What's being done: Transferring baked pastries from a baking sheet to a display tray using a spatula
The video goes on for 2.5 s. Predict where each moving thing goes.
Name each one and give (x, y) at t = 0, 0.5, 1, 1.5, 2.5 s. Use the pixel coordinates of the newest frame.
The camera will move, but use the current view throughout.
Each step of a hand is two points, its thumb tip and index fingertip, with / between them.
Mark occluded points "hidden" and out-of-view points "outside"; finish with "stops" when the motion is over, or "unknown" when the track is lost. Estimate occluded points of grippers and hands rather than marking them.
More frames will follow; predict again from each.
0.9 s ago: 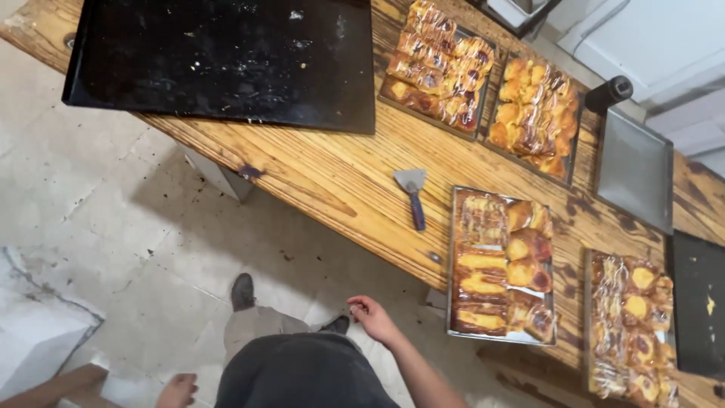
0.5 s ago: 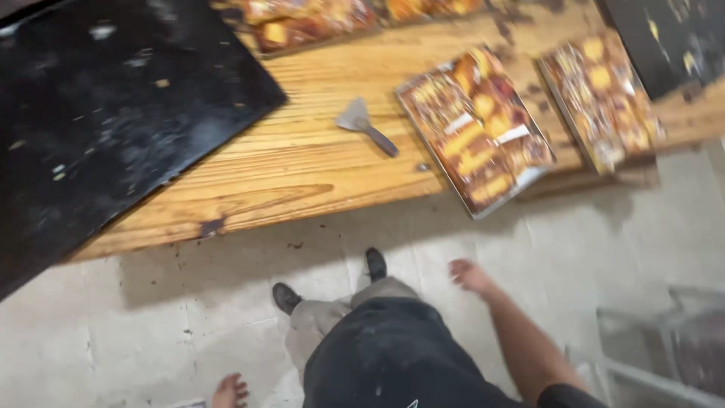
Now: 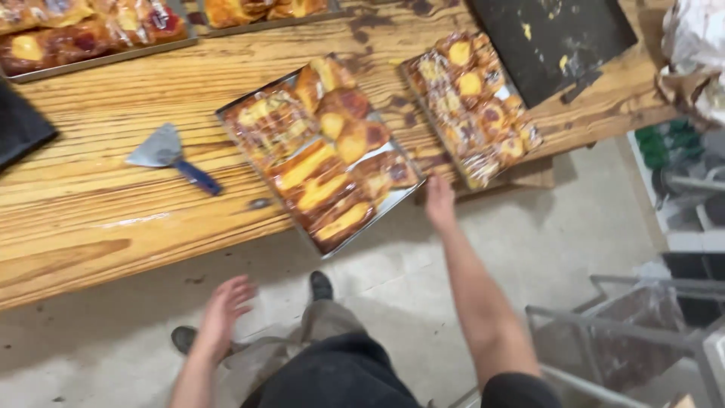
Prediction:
metal tray of long and round pastries: (321, 153) (318, 159) (311, 172) (272, 140) hidden
left hand: (226, 288)/(240, 280) (270, 229)/(273, 235) (239, 335)/(241, 330) unknown
right hand: (434, 181)/(431, 174) (418, 191)/(410, 193) (344, 221)/(345, 202) (186, 184)/(209, 159) outside

